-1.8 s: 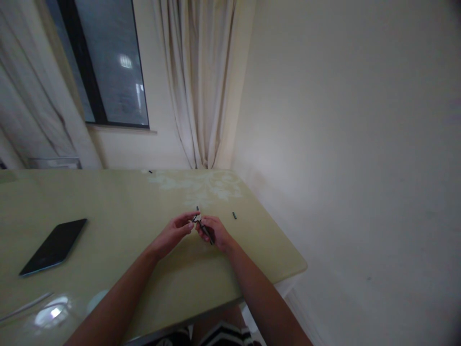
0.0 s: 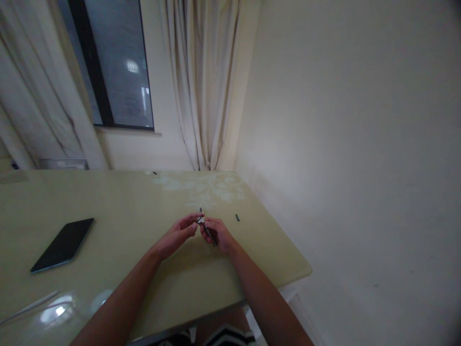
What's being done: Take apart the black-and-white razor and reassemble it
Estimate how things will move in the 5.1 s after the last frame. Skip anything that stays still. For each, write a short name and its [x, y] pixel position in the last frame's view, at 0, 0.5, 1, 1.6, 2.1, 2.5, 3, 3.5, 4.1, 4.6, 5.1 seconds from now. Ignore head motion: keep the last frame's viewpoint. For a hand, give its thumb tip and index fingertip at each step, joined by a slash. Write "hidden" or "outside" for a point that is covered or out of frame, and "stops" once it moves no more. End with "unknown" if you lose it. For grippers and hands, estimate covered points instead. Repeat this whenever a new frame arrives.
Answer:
black-and-white razor handle: [208, 233] [209, 233] [233, 204] [253, 212] [250, 218] stops
white toothbrush with dark bristles: [203, 216] [203, 216] [203, 216] [201, 219] [225, 223] [238, 208] [257, 208] [238, 207] [204, 214] [211, 211] [210, 212]
razor blade cartridge: [237, 217] [237, 217] [237, 217] [237, 217] [237, 217] [235, 216] [232, 214] [197, 219] [195, 220] [200, 224] [199, 224]
razor blade cartridge: [199, 220] [198, 221] [230, 194] [245, 208] [231, 211] stops
left hand: [198, 225]/[203, 216] [197, 226]/[202, 217] [196, 217]/[195, 212] [192, 229]/[193, 229] [207, 232]/[206, 233] [213, 225]/[216, 228] [234, 219]/[233, 215] [198, 221]/[197, 215] [196, 221]/[194, 215] [199, 226]/[197, 226] [199, 226]/[198, 218]
right hand: [205, 223]/[202, 230] [205, 223]/[201, 230] [231, 203]/[226, 205] [245, 208]/[244, 210] [212, 224]/[214, 228] [225, 205]/[222, 212] [247, 215]/[248, 214] [231, 210]/[231, 214] [197, 219]/[198, 225] [202, 219]/[204, 223] [197, 219]/[197, 224]

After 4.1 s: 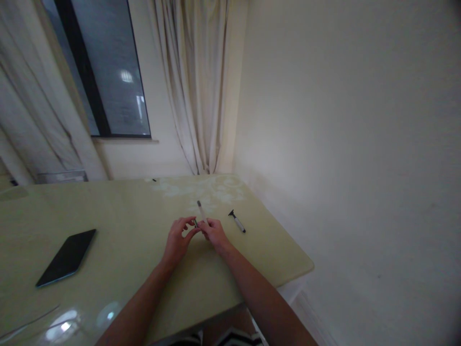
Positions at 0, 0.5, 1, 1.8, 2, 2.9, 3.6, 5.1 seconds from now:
white toothbrush with dark bristles: [205, 217] [212, 214] [210, 215] [214, 212] [204, 216] [200, 221] [200, 224] [203, 222]
razor blade cartridge: [196, 224] [202, 228] [201, 228] [191, 219] [184, 216] [182, 216] stops
left hand: [198, 225]/[195, 219] [201, 230]/[199, 230] [201, 230]/[199, 222] [194, 223]/[191, 214] [187, 220]/[184, 211] [184, 220]/[182, 211] stops
right hand: [198, 223]/[199, 229] [203, 223]/[205, 227] [199, 223]/[199, 228] [210, 210]/[200, 219] [203, 218]/[198, 220] [198, 222]/[194, 225] [197, 223]/[194, 228] [200, 222]/[198, 230]

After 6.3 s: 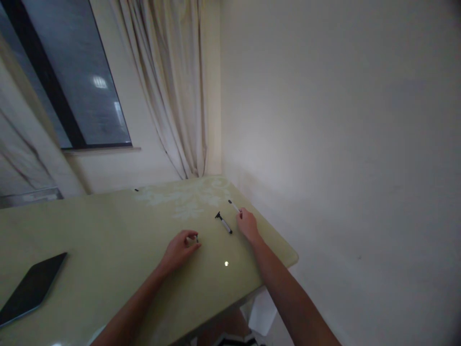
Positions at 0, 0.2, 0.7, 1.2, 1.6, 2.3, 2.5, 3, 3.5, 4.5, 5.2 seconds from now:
black-and-white razor handle: [225, 224] [225, 224] [225, 224] [224, 221] [225, 221] [191, 220] [171, 228] [168, 235] stops
white toothbrush with dark bristles: [238, 210] [237, 213] [232, 220] [232, 220] [232, 220] [232, 220] [232, 220] [232, 220] [217, 223] [175, 239] [176, 234]
razor blade cartridge: [197, 239] [210, 227] [211, 224] [212, 224] [211, 224] [159, 234] [157, 235] [156, 234] [154, 233] [154, 231] [154, 236]
razor blade cartridge: [218, 214] [218, 214] [218, 214] [218, 214] [219, 213] [187, 212] [169, 223] stops
left hand: [198, 241]/[196, 235] [211, 232]/[208, 227] [211, 228]/[211, 220] [215, 227]/[211, 222] [214, 226]/[211, 222] [162, 235]/[161, 232] [161, 236]/[160, 233] [160, 234]/[159, 232] [158, 233]/[156, 233] [159, 231]/[156, 230] [172, 237]/[167, 245]
right hand: [238, 213]/[236, 214] [238, 218]/[236, 219] [228, 217]/[228, 215] [223, 222]/[225, 220] [223, 222]/[226, 218] [193, 224]/[194, 221] [170, 232]/[174, 227] [202, 216]/[203, 214] [218, 220]/[217, 216] [175, 231]/[182, 223] [183, 228]/[184, 229]

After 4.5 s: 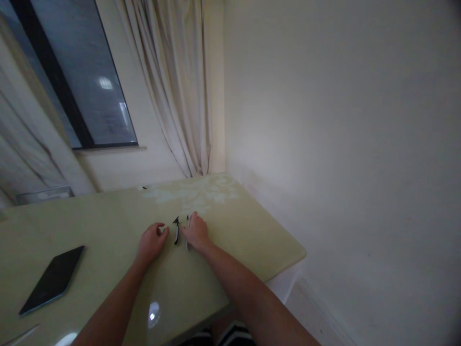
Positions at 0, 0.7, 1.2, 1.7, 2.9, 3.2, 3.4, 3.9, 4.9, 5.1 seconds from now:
black-and-white razor handle: [177, 232] [177, 230] [196, 225] [212, 238] [234, 217] [236, 216] [232, 216] [206, 228] [203, 234] [204, 232]
white toothbrush with dark bristles: [187, 234] [184, 223] stops
razor blade cartridge: [164, 228] [164, 232] [164, 232] [164, 232] [164, 232] [164, 232] [164, 232] [169, 228] [192, 226] [193, 226]
razor blade cartridge: [176, 220] [177, 220] [191, 211] [200, 230] [222, 218] [226, 224] stops
left hand: [168, 227]/[165, 227] [180, 234]/[175, 241] [189, 230]/[188, 233] [201, 233]/[201, 229] [224, 222]/[222, 218] [211, 221]/[208, 216] [174, 228]/[171, 221] [173, 227]/[168, 224] [195, 231]/[192, 222] [196, 231]/[192, 220]
right hand: [183, 227]/[189, 220] [191, 224]/[192, 226] [190, 215]/[189, 224] [205, 230]/[203, 245] [235, 204]/[231, 211] [236, 204]/[233, 210] [233, 204]/[229, 212] [198, 213]/[198, 219] [194, 227]/[192, 230] [195, 226]/[195, 230]

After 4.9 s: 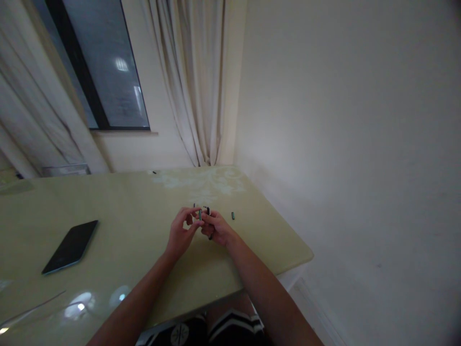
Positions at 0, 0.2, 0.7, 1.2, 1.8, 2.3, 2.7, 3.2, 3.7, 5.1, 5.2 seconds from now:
black-and-white razor handle: [210, 223] [210, 221] [212, 212] [206, 217] [207, 214] [204, 218] [201, 217] [203, 220] [202, 219] stops

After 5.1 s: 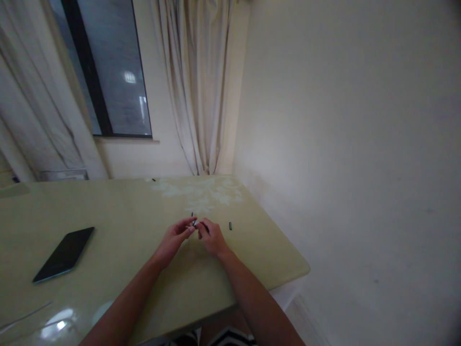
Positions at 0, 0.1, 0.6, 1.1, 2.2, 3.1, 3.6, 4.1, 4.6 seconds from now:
black-and-white razor handle: [202, 227] [201, 227] [200, 226] [197, 231] [247, 220] [251, 226] stops
white toothbrush with dark bristles: [192, 216] [192, 216] [192, 216] [192, 216] [201, 221] [204, 214] [206, 210] [208, 217] [210, 215]
razor blade cartridge: [194, 223] [193, 223] [191, 220] [192, 222] [240, 214] stops
razor blade cartridge: [230, 226] [230, 226] [230, 226] [230, 226] [230, 226] [216, 231] [195, 222] [198, 227] [202, 227]
left hand: [194, 228]/[195, 219] [194, 226]/[195, 218] [190, 223]/[192, 217] [192, 225]/[192, 221] [198, 229]/[192, 238] [219, 235]/[216, 231] [200, 227]/[194, 219] [202, 228]/[197, 223] [202, 231]/[198, 229]
right hand: [196, 224]/[194, 232] [196, 224]/[193, 230] [195, 224]/[192, 228] [197, 223]/[191, 233] [246, 217]/[243, 220] unknown

